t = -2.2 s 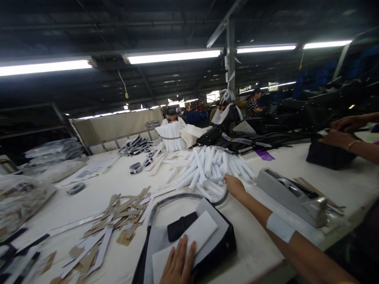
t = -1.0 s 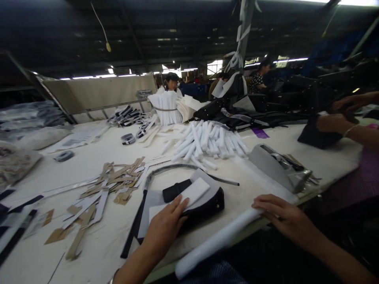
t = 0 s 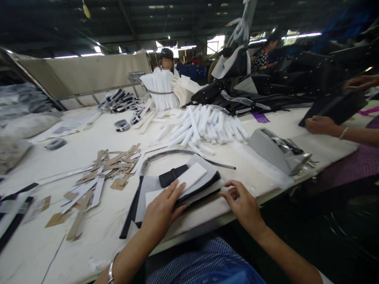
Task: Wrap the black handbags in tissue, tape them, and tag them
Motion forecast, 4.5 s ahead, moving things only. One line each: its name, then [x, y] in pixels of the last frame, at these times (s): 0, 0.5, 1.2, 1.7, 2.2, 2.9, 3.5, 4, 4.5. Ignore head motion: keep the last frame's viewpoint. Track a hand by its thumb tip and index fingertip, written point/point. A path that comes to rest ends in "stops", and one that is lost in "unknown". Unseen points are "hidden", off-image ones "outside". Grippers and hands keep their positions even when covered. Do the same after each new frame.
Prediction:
black handbag with tissue-covered flap: [176, 189] [176, 189] [176, 189] [176, 189] [176, 189] [176, 189] [186, 189] [182, 185] [177, 189]
long white foam tube: [198, 201] [194, 209] [190, 210] [191, 210] [188, 210] [185, 211] [192, 246] [187, 204] [190, 204]
flat white foam pad: [176, 185] [176, 185] [176, 185] [176, 185] [176, 185] [176, 185] [186, 184] [180, 184] [177, 190]
left hand: [180, 203]/[184, 184] [186, 213]/[184, 185] [189, 214]/[185, 186] [188, 215]/[184, 186] [188, 215]/[184, 186] [189, 214]/[184, 186] [176, 206]/[187, 184] [185, 217]/[186, 183] [177, 205]/[189, 189]
right hand: [222, 192]/[225, 185] [225, 200]/[225, 197] [218, 187]/[215, 188] [218, 192]/[217, 195] [240, 215]/[243, 222] [214, 211]/[207, 200] [234, 221]/[219, 217] [212, 196]/[202, 194] [206, 195]/[195, 188]

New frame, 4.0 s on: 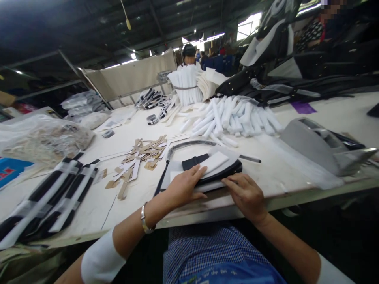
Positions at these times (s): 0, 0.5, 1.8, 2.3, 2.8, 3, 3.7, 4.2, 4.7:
black handbag with tissue-covered flap: [201, 169] [197, 170] [197, 170] [197, 170] [197, 170] [197, 170] [189, 173] stops
long white foam tube: [206, 187] [209, 189] [187, 197] [181, 202] [181, 200] [181, 200] [206, 186] stops
flat white foam pad: [200, 167] [197, 171] [197, 171] [197, 171] [197, 171] [197, 171] [188, 173] stops
left hand: [204, 197]/[206, 168] [197, 186]/[208, 174] [214, 186]/[217, 172] [217, 189]/[217, 172] [214, 184]/[218, 172] [211, 184]/[218, 172] [204, 189]/[209, 174] [195, 184]/[204, 172] [195, 185]/[206, 173]
right hand: [230, 182]/[220, 180] [225, 181]/[214, 172] [238, 177]/[240, 173] [242, 175]/[244, 170] [245, 175]/[247, 170] [243, 180]/[245, 175] [223, 173]/[221, 171] [235, 174]/[232, 177] [285, 147]/[286, 148]

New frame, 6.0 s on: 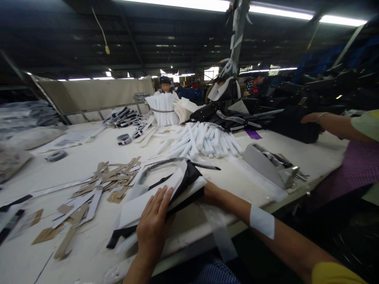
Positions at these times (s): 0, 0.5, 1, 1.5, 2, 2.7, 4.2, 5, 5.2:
black handbag with tissue-covered flap: [160, 197] [160, 198] [158, 211] stops
long white foam tube: [176, 202] [179, 209] [142, 249] stops
flat white foam pad: [153, 199] [156, 199] [157, 212] stops
translucent white tissue strip: [216, 223] [205, 234] [205, 239] [180, 187] [179, 182] [183, 181] [195, 216] [202, 233] [204, 234]
left hand: [167, 208]/[170, 190] [169, 210]/[176, 193] [179, 214]/[188, 200] [166, 230]/[177, 213] [172, 230]/[179, 215] [170, 224]/[179, 208] [170, 232]/[184, 204] [187, 215]/[189, 206] [186, 216]/[189, 207]
right hand: [188, 186]/[186, 183] [191, 186]/[188, 181] [214, 158]/[208, 155] [174, 188]/[171, 187] [167, 176]/[169, 174] [183, 186]/[179, 187] [200, 206]/[190, 200] [194, 211]/[187, 209] [213, 224]/[203, 211]

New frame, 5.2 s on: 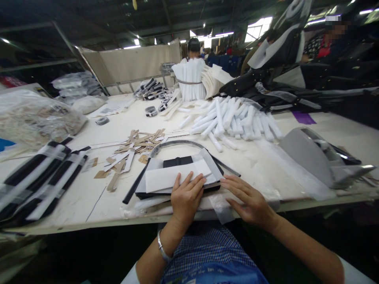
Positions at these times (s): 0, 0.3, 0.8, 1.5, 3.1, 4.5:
translucent white tissue strip: [219, 205] [220, 211] [219, 214] [223, 221] [206, 173] [205, 173]
right hand: [229, 200]/[221, 186] [227, 209]/[215, 203] [229, 223]/[215, 221] [231, 218]/[216, 219] [221, 156]/[221, 157] outside

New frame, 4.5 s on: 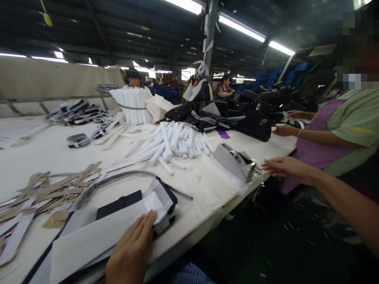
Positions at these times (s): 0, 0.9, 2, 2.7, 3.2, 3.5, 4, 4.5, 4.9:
right hand: [263, 162]/[264, 166] [242, 190]/[239, 190] [156, 209]/[154, 209] [153, 210]/[153, 203] [149, 206]/[152, 189] [146, 194]/[149, 187] [152, 214]/[135, 191] [142, 195]/[138, 192] [159, 229]/[144, 215]

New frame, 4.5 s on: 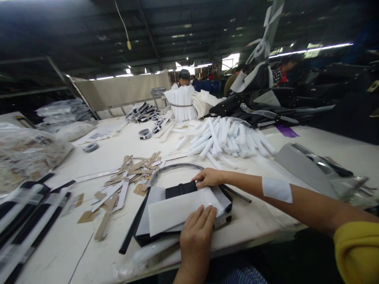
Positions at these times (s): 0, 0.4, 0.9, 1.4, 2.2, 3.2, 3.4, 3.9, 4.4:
black handbag with tissue-covered flap: [182, 208] [182, 208] [182, 208] [182, 208] [188, 208] [184, 198] [182, 196] [180, 194] [180, 192]
long white foam tube: [174, 241] [174, 241] [174, 241] [174, 241] [203, 217] [191, 203] [191, 201] [188, 198] [189, 195]
flat white foam pad: [182, 210] [182, 210] [182, 210] [182, 210] [187, 203] [179, 192] [179, 191] [176, 188] [177, 187]
translucent white tissue strip: [212, 201] [212, 201] [212, 201] [212, 201] [215, 184] [207, 172] [206, 170] [202, 168] [202, 168]
left hand: [207, 220]/[215, 210] [211, 224]/[214, 210] [164, 232]/[174, 213] [165, 227]/[173, 212] [179, 240]/[181, 217] [170, 235]/[169, 213] [170, 233]/[168, 211] [167, 234]/[164, 211] [165, 234]/[164, 210]
right hand: [197, 187]/[192, 183] [219, 224]/[205, 206] [220, 219]/[206, 206] [221, 239]/[208, 231] [195, 243]/[190, 225] [263, 212]/[259, 190] [254, 246]/[245, 214] [218, 214]/[212, 202] [202, 188]/[196, 183]

